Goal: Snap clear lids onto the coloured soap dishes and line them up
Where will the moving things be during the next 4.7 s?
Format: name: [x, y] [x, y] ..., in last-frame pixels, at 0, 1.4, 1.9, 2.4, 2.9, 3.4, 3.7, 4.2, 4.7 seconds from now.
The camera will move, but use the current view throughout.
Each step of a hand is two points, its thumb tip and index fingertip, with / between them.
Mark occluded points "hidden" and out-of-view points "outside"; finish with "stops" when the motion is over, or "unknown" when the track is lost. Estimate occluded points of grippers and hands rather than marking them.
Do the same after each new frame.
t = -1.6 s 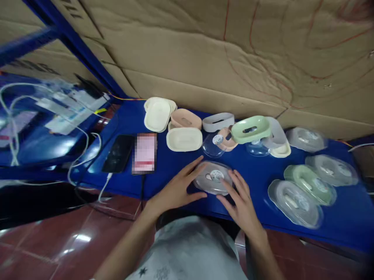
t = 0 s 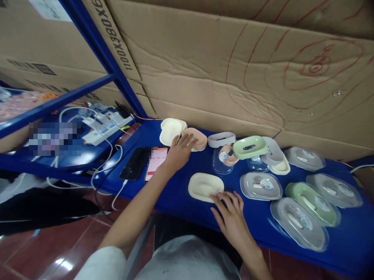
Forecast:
peach slotted soap tray: [195, 139] [215, 194] [213, 193] [213, 192] [206, 202] [207, 199] [211, 198] [210, 194] [211, 199]
clear lid with sticker: [223, 159] [223, 159] [223, 159] [226, 157] [218, 175] [207, 196] [211, 196] [211, 192] [212, 198]
left hand: [188, 150]/[198, 142] [205, 208]/[213, 200] [205, 178]/[213, 166] [234, 165]/[223, 146] [208, 193]/[221, 169] [195, 216]/[209, 190] [210, 213]/[217, 190] [214, 210]/[211, 183] [214, 219]/[212, 189]
right hand: [215, 208]/[210, 195] [226, 213]/[218, 203] [222, 212]/[219, 196] [224, 208]/[223, 191] [224, 208]/[232, 187] [215, 213]/[222, 192] [216, 213]/[215, 191] [220, 207]/[217, 186] [223, 214]/[220, 192]

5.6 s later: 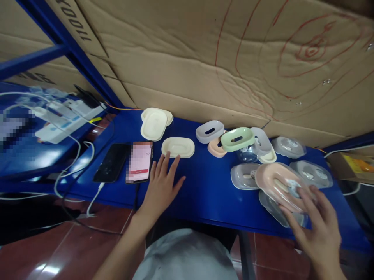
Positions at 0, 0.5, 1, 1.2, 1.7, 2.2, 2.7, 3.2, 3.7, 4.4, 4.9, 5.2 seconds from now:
cream soap dish base: [178, 147] [178, 148] [196, 185] [197, 184] [197, 183] [198, 185] [207, 179] hidden hidden hidden hidden hidden
grey slotted soap tray: [210, 131] [210, 131] [210, 131] [210, 131] [210, 131] [213, 131] [190, 188] [200, 181] [199, 181] [200, 181] stops
clear lid with sticker: [247, 154] [247, 154] [247, 154] [247, 154] [247, 154] [247, 154] [247, 154] [247, 154] [247, 154] [255, 141] [206, 179] [203, 180]
cream soap dish base: [154, 124] [154, 124] [154, 124] [153, 126] [188, 156] [182, 153] stops
green slotted soap tray: [237, 139] [237, 139] [237, 139] [237, 139] [237, 139] [237, 139] [237, 139] [237, 139] [237, 139] [230, 121] [205, 132] [205, 132]
left hand: [184, 176]/[181, 156] [182, 168]/[184, 155] [176, 167]/[180, 155] [165, 139]/[154, 125] [179, 168]/[182, 165] [209, 139]/[208, 136] [174, 209]/[183, 197] [191, 197]/[195, 191] [202, 158]/[207, 154] [252, 150]/[262, 118] [208, 193]/[214, 167] [204, 198]/[207, 172]
right hand: [281, 205]/[300, 190] [276, 207]/[315, 206] [202, 194]/[198, 182] [203, 203]/[201, 187] [207, 204]/[204, 188] [210, 203]/[205, 189] [213, 202]/[215, 185] [213, 196]/[205, 185] [213, 197]/[209, 181] [215, 197]/[210, 184] [213, 197]/[216, 179] [213, 195]/[209, 180]

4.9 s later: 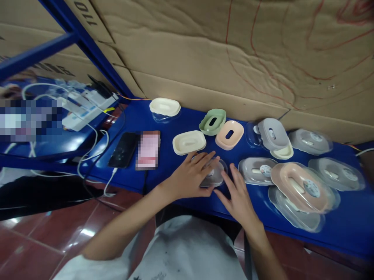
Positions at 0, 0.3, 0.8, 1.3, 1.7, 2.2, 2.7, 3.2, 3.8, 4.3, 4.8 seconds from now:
grey slotted soap tray: [210, 173] [208, 173] [204, 176] [188, 120] stops
clear lid with sticker: [211, 171] [208, 172] [205, 175] [188, 118] stops
cream soap dish base: [165, 107] [165, 107] [165, 107] [165, 107] [163, 108] [200, 168] [202, 179] [201, 188] hidden hidden hidden
green slotted soap tray: [213, 121] [213, 121] [213, 121] [213, 121] [213, 121] [213, 121] [213, 121] [216, 171] [204, 176] [209, 175] [208, 174]
left hand: [213, 186]/[220, 159] [209, 190]/[212, 164] [204, 189]/[211, 165] [194, 127]/[187, 109] [171, 118]/[172, 107] [199, 180]/[205, 176] [205, 146]/[203, 131] [195, 168]/[199, 165] [193, 192]/[198, 175] [199, 191]/[204, 176] [184, 155]/[187, 151]
right hand: [218, 190]/[222, 172] [218, 188]/[214, 173] [217, 189]/[215, 174] [217, 189]/[218, 171] [218, 189]/[214, 173] [217, 192]/[217, 175] [215, 191]/[212, 174] [221, 196]/[228, 193] [207, 193]/[201, 185] [214, 191]/[208, 181] [216, 192]/[208, 183]

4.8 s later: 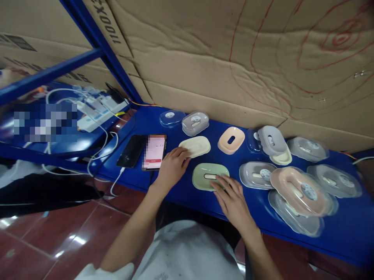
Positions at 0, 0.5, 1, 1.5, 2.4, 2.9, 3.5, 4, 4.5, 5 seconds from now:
cream soap dish base: [195, 147] [194, 149] [193, 148] [193, 148] [193, 148] [192, 148] [183, 148] [189, 174] [203, 170] [188, 191]
green slotted soap tray: [210, 177] [207, 175] [205, 173] [205, 173] [208, 174] [208, 178] [204, 166] [193, 148] stops
clear lid with sticker: [171, 118] [171, 118] [171, 118] [170, 118] [206, 170] [206, 175] [203, 163] [192, 146] stops
peach slotted soap tray: [231, 140] [231, 140] [231, 140] [231, 140] [231, 140] [231, 140] [231, 140] [221, 161] [219, 158] [215, 172]
left hand: [188, 157]/[191, 154] [186, 164]/[192, 155] [188, 166]/[194, 156] [168, 126]/[167, 116] [202, 189]/[206, 168] [189, 168]/[194, 156] [173, 161]/[176, 156] [176, 190]/[180, 186] [199, 183]/[199, 180] [178, 205]/[182, 202]
right hand: [218, 193]/[210, 184] [200, 191]/[195, 177] [213, 176]/[209, 163] [218, 195]/[220, 177] [216, 188]/[211, 172] [216, 193]/[212, 177] [215, 178]/[212, 160] [212, 180]/[209, 168] [218, 183]/[221, 164] [219, 186]/[215, 177]

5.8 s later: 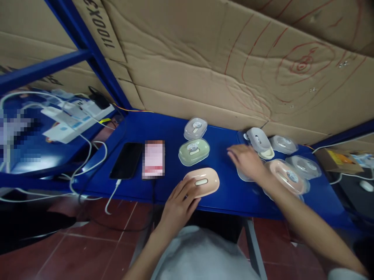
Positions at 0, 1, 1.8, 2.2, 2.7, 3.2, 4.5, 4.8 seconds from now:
peach slotted soap tray: [286, 177] [286, 177] [286, 177] [286, 177] [286, 177] [286, 177] [283, 174] [261, 146]
clear lid with sticker: [288, 175] [288, 175] [288, 175] [288, 175] [288, 175] [288, 175] [284, 173] [262, 145]
peach slotted soap tray: [201, 182] [209, 184] [208, 181] [212, 171] [217, 137] stops
clear lid with sticker: [244, 139] [216, 175] [208, 178] [213, 169] [217, 136] stops
grey slotted soap tray: [258, 140] [258, 140] [258, 140] [258, 140] [248, 138] [249, 141] [193, 177] [196, 174]
clear lid with sticker: hidden hidden [256, 142] [256, 142] [257, 142] [258, 146] [223, 170] [223, 170]
left hand: [197, 198]/[202, 188] [198, 194]/[195, 167] [204, 189]/[201, 170] [219, 183]/[219, 173] [254, 155]/[263, 143] [253, 150]/[258, 145] [196, 196]/[206, 185] [196, 191]/[206, 182]
right hand: [230, 155]/[227, 153] [228, 186]/[224, 170] [222, 194]/[224, 178] [227, 204]/[228, 188] [226, 204]/[223, 192] [226, 204]/[219, 197] [278, 180]/[283, 160] [256, 152]/[260, 134]

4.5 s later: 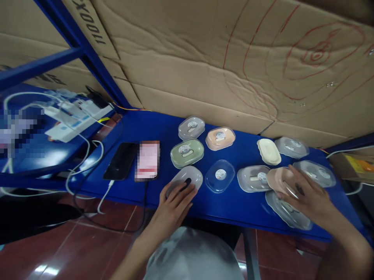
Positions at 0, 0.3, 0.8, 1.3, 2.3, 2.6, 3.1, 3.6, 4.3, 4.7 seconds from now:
peach slotted soap tray: [288, 184] [264, 151] [244, 143] stops
clear lid with sticker: [289, 182] [265, 149] [245, 141] stops
green slotted soap tray: [187, 153] [187, 153] [187, 153] [187, 153] [187, 153] [187, 153] [187, 153] [187, 153] [187, 153] [180, 144]
clear lid with sticker: [186, 151] [186, 151] [186, 151] [186, 151] [186, 151] [186, 151] [186, 151] [186, 151] [186, 151] [179, 142]
grey slotted soap tray: [185, 183] [188, 179] [187, 179] [185, 179] [183, 192] [182, 191] [187, 194] [199, 195] [210, 165] [217, 159]
cream soap dish base: [269, 151] [268, 151] [268, 151] [269, 142] hidden hidden hidden hidden hidden hidden
clear lid with sticker: [220, 176] [220, 176] [220, 176] [220, 176] [220, 176] [220, 176] [224, 182] [201, 193] [211, 163] [218, 156]
left hand: [188, 202]/[199, 191] [189, 196]/[200, 188] [187, 194]/[194, 187] [184, 195]/[188, 188] [179, 211]/[185, 202] [177, 211]/[184, 201] [177, 209]/[185, 204] [189, 207]/[194, 176] [185, 174]/[186, 158] [180, 157]/[178, 146]
right hand: [282, 189]/[290, 166] [258, 157]/[264, 137] [258, 144]/[262, 137] [271, 148]/[273, 149] [200, 205]/[189, 195] [202, 200]/[195, 186] [219, 199]/[221, 183] [211, 213]/[200, 205] [220, 177]/[211, 164] [248, 180]/[249, 165]

